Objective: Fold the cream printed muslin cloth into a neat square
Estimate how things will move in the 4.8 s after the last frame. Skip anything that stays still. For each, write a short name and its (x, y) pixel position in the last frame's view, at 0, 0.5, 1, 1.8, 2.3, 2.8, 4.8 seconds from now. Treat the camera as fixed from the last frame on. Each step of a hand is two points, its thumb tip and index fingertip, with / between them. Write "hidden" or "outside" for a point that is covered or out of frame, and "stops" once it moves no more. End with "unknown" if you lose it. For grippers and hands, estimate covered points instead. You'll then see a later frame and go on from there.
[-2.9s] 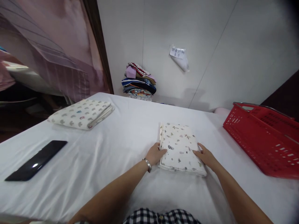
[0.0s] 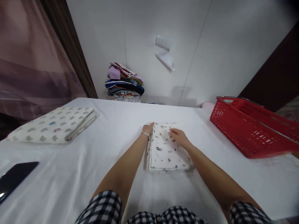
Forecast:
cream muslin cloth with small scattered prints: (168, 146) (169, 146) (167, 112) (155, 145) (154, 147) (149, 147) (149, 148)
left hand: (154, 123)/(149, 126) (156, 122)/(154, 123) (152, 97)/(147, 86) (137, 175)/(148, 166) (143, 151)/(140, 153) (144, 154)/(139, 156) (140, 158)/(140, 160)
right hand: (170, 133)/(169, 130) (173, 124)/(175, 125) (188, 95)/(186, 92) (184, 159)/(176, 155) (145, 129)/(144, 130) (135, 126)/(139, 126) (134, 128)/(132, 127)

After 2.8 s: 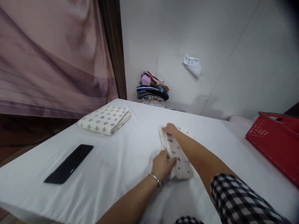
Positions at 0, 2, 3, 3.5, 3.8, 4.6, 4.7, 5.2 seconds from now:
cream muslin cloth with small scattered prints: (177, 152) (178, 153) (180, 154) (180, 153) (182, 150) stops
left hand: (174, 159)/(169, 159) (169, 161)/(169, 163) (168, 161)/(167, 163) (168, 160)/(167, 163) (169, 159)/(166, 161) (181, 157)/(175, 147) (183, 152)/(176, 144) (175, 140)/(169, 133)
right hand: (163, 129)/(166, 130) (162, 131)/(161, 130) (161, 138)/(159, 134) (172, 144)/(172, 135) (177, 161)/(176, 150) (191, 157)/(190, 149) (190, 152)/(190, 143) (183, 136)/(185, 131)

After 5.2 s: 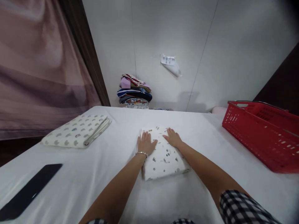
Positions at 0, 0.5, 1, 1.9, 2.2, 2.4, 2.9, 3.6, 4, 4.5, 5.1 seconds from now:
cream muslin cloth with small scattered prints: (162, 152) (162, 152) (162, 152) (176, 156) (181, 155) (179, 160) (182, 157) stops
left hand: (156, 141)/(151, 134) (154, 133)/(148, 128) (161, 160)/(156, 148) (173, 169)/(166, 165) (164, 163)/(162, 159) (148, 148)/(150, 143) (152, 148)/(158, 145) (152, 150)/(158, 147) (156, 153)/(161, 149) (157, 149)/(162, 147) (160, 156)/(165, 149)
right hand: (164, 136)/(167, 130) (161, 131)/(163, 125) (170, 154)/(172, 144) (194, 146)/(196, 141) (204, 146)/(204, 143) (197, 168)/(194, 161) (197, 187)/(194, 176) (198, 189)/(193, 177) (194, 190)/(194, 177) (194, 183)/(194, 179) (192, 182)/(190, 175)

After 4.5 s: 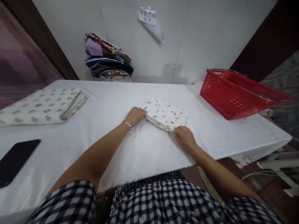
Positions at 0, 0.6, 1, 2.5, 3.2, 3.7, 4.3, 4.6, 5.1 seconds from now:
cream muslin cloth with small scattered prints: (165, 114) (165, 114) (166, 114) (163, 113) (163, 113) (163, 114) (162, 116) (162, 116) (161, 119)
left hand: (144, 114)/(147, 113) (147, 120)/(151, 114) (153, 119)/(156, 117) (153, 125)/(152, 125) (156, 125)/(156, 125) (155, 126)/(155, 127) (153, 129)/(153, 130) stops
right hand: (175, 133)/(175, 131) (173, 132)/(172, 129) (171, 128)/(170, 127) (168, 127)/(167, 123) (168, 126)/(167, 121) (163, 129)/(161, 120) (162, 129)/(158, 124) (160, 130)/(158, 124) (162, 114)/(162, 109)

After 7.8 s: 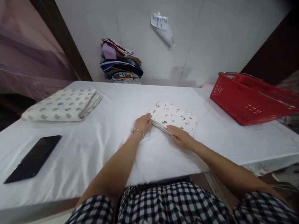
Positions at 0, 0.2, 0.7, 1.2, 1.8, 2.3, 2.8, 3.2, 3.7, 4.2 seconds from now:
cream muslin cloth with small scattered prints: (173, 119) (173, 119) (173, 119) (171, 118) (172, 119) (172, 118) (170, 118) (173, 119) (179, 119) (178, 117)
left hand: (150, 120)/(152, 117) (153, 119)/(152, 116) (156, 121)/(154, 114) (168, 131)/(171, 125) (182, 139)/(185, 130) (185, 137)/(188, 133) (183, 142)/(188, 134) (183, 137)/(186, 134) (163, 117)/(164, 115) (155, 114)/(154, 115)
right hand: (173, 135)/(165, 128) (182, 146)/(174, 138) (203, 141)/(200, 138) (194, 126)/(193, 128) (190, 130)/(188, 132) (192, 137)/(190, 140) (197, 116)/(198, 117) (194, 112)/(197, 113) (194, 113)/(192, 111) (173, 124)/(171, 124)

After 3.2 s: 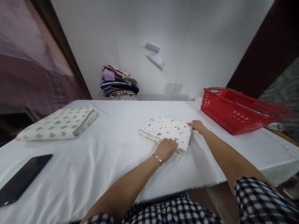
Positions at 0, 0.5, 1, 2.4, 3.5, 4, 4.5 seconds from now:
left hand: (176, 149)/(179, 146) (156, 130)/(157, 128) (149, 127)/(148, 129) (155, 131)/(157, 130) (151, 131)/(150, 126) (151, 132)/(148, 130) (151, 131)/(149, 126)
right hand: (186, 124)/(189, 125) (186, 125)/(185, 124) (166, 136)/(165, 137) (165, 141)/(164, 143) (161, 116)/(162, 114) (161, 116)/(160, 116) (166, 111)/(161, 108)

